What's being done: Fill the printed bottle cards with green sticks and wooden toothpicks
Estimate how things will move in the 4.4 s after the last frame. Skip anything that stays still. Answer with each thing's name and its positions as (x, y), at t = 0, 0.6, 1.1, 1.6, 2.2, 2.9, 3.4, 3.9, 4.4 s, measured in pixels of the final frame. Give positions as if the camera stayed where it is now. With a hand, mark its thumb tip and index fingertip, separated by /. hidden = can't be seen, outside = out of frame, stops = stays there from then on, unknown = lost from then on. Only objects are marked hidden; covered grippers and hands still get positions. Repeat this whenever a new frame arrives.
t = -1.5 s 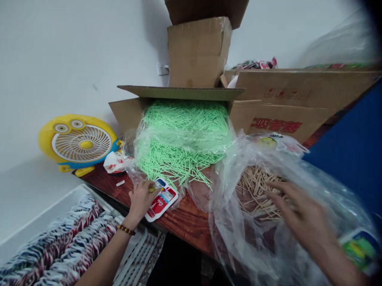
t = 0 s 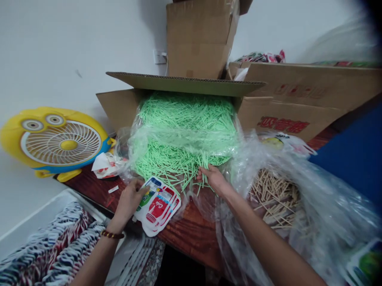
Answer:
printed bottle-shaped pouch: (154, 203) (154, 196) (190, 249) (197, 262) (199, 266) (204, 271) (206, 272) (217, 270) outside
bunch of green sticks: (204, 168) (204, 182) (209, 184) (211, 187) (212, 195) (215, 194) (223, 199) (222, 213) (241, 211)
left hand: (149, 187)/(145, 189) (148, 183)/(145, 181) (180, 222)/(181, 220) (189, 235)/(188, 232) (190, 236)/(190, 231) (197, 238)/(197, 239) (202, 234)/(201, 233) (213, 227)/(211, 230) (216, 238)/(211, 245)
right hand: (199, 168)/(198, 174) (204, 184)/(202, 184) (207, 187)/(204, 188) (208, 189)/(205, 187) (207, 194)/(206, 191) (210, 189)/(206, 189) (223, 189)/(219, 189) (217, 218)/(216, 221) (240, 199)/(237, 199)

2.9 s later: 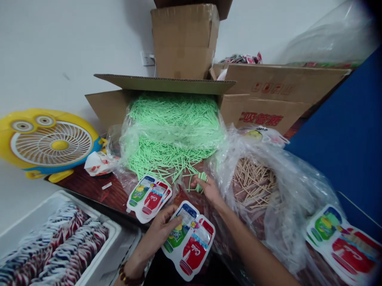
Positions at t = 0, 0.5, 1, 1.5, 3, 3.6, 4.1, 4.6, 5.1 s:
printed bottle-shaped pouch: (188, 239) (190, 239) (197, 235) (200, 247) (223, 257) (223, 252) (222, 249) (216, 249) (216, 252)
bunch of green sticks: (201, 181) (206, 183) (205, 194) (219, 190) (215, 199) (215, 199) (214, 199) (219, 199) (220, 200)
left hand: (184, 216)/(184, 218) (187, 212)/(187, 213) (197, 205)/(195, 209) (199, 214)/(196, 220) (211, 232)/(217, 240) (210, 229)/(216, 236) (209, 226)/(214, 234) (203, 220)/(205, 231) (203, 219)/(203, 232)
right hand: (196, 177)/(194, 178) (205, 174)/(203, 175) (200, 199)/(200, 201) (219, 180)/(217, 181) (217, 185)/(214, 182) (216, 186)/(215, 183) (216, 187)/(214, 184) (222, 184)/(221, 184) (223, 189)/(214, 190)

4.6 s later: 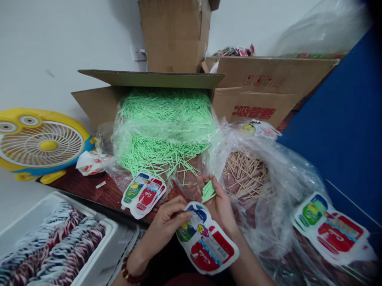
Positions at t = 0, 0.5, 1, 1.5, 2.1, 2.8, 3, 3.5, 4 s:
printed bottle-shaped pouch: (205, 238) (206, 242) (203, 237) (201, 221) (191, 207) (189, 201) (188, 202) (187, 203) (164, 194)
bunch of green sticks: (209, 191) (210, 193) (208, 195) (196, 191) (184, 196) (181, 194) (180, 194) (177, 193) (153, 187)
left hand: (192, 212)/(195, 223) (193, 212)/(193, 224) (193, 208)/(195, 213) (191, 197)/(193, 199) (183, 189)/(186, 188) (183, 196)/(186, 192) (185, 199)/(186, 193) (181, 198)/(182, 191) (160, 190)/(161, 183)
right hand: (212, 177)/(211, 177) (212, 181)/(204, 184) (202, 193)/(202, 189) (204, 178)/(198, 171) (194, 195)/(185, 178) (190, 189)/(192, 192) (190, 189)/(193, 191) (192, 184)/(192, 187) (184, 224)/(179, 222)

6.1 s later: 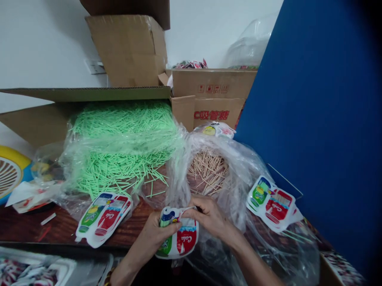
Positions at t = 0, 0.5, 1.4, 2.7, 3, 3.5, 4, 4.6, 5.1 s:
printed bottle-shaped pouch: (178, 233) (173, 226) (163, 227) (168, 235) (169, 236) (171, 237) (173, 239) (170, 235) (165, 225)
bunch of green sticks: hidden hidden hidden hidden hidden hidden (165, 225) (162, 222) (156, 213)
bunch of wooden toothpicks: hidden hidden hidden (202, 172) (198, 185) (207, 176) (192, 191) (193, 197) (176, 212)
left hand: (182, 225)/(181, 227) (178, 218)/(177, 225) (169, 218)/(169, 224) (175, 224)/(176, 230) (175, 226)/(176, 231) (175, 225)/(176, 232) (181, 228)/(181, 227) (177, 227)/(179, 221) (172, 214)/(173, 212)
right hand: (182, 213)/(191, 219) (201, 160)/(200, 163) (197, 162)/(199, 160) (199, 172)/(196, 175) (197, 178)/(194, 181) (208, 171)/(203, 172) (193, 185)/(191, 184) (185, 199)/(182, 198) (180, 205)/(172, 195)

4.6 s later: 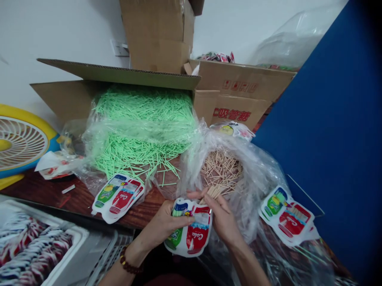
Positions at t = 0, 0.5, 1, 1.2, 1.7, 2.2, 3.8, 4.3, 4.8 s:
printed bottle-shaped pouch: (189, 227) (184, 216) (183, 212) (182, 212) (181, 210) (181, 210) (280, 212) stops
bunch of green sticks: (180, 213) (174, 203) (172, 202) (170, 201) (169, 201) (169, 200) hidden hidden hidden
bunch of wooden toothpicks: (213, 194) (195, 206) (194, 200) (193, 199) (191, 199) (190, 199) hidden hidden hidden
left hand: (195, 220)/(196, 215) (189, 206)/(190, 205) (188, 207)/(187, 202) (185, 205)/(184, 201) (187, 205)/(187, 199) (186, 202)/(185, 200) (144, 187)/(146, 184) (104, 191)/(104, 186) (109, 187)/(109, 185)
right hand: (205, 195)/(201, 194) (200, 200)/(191, 188) (192, 207)/(189, 197) (191, 206)/(189, 197) (189, 206)/(188, 198) (188, 208)/(186, 201) (255, 189)/(253, 183) (169, 168)/(171, 166) (169, 166)/(169, 166)

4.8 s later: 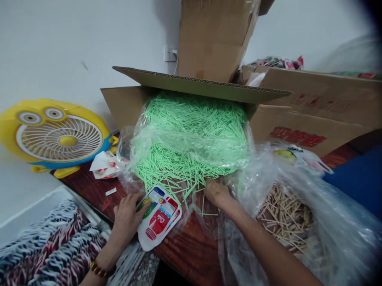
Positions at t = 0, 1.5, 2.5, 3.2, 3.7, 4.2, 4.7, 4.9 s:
printed bottle-shaped pouch: (158, 215) (148, 215) (190, 282) outside outside (192, 281) (192, 283) outside
bunch of green sticks: hidden (192, 173) (223, 192) (209, 201) (224, 196) (222, 194) (219, 192) (219, 197)
left hand: (148, 201)/(146, 196) (145, 201)/(145, 194) (177, 247)/(178, 233) (191, 255)/(192, 252) (194, 248)/(195, 252) (189, 241)/(189, 246) (189, 243)/(189, 247) (192, 247)/(190, 249)
right hand: (210, 188)/(208, 187) (192, 171)/(191, 174) (220, 187)/(218, 185) (209, 200)/(206, 199) (218, 190)/(214, 190) (208, 181)/(209, 179) (214, 192)/(212, 190) (216, 194)/(213, 192)

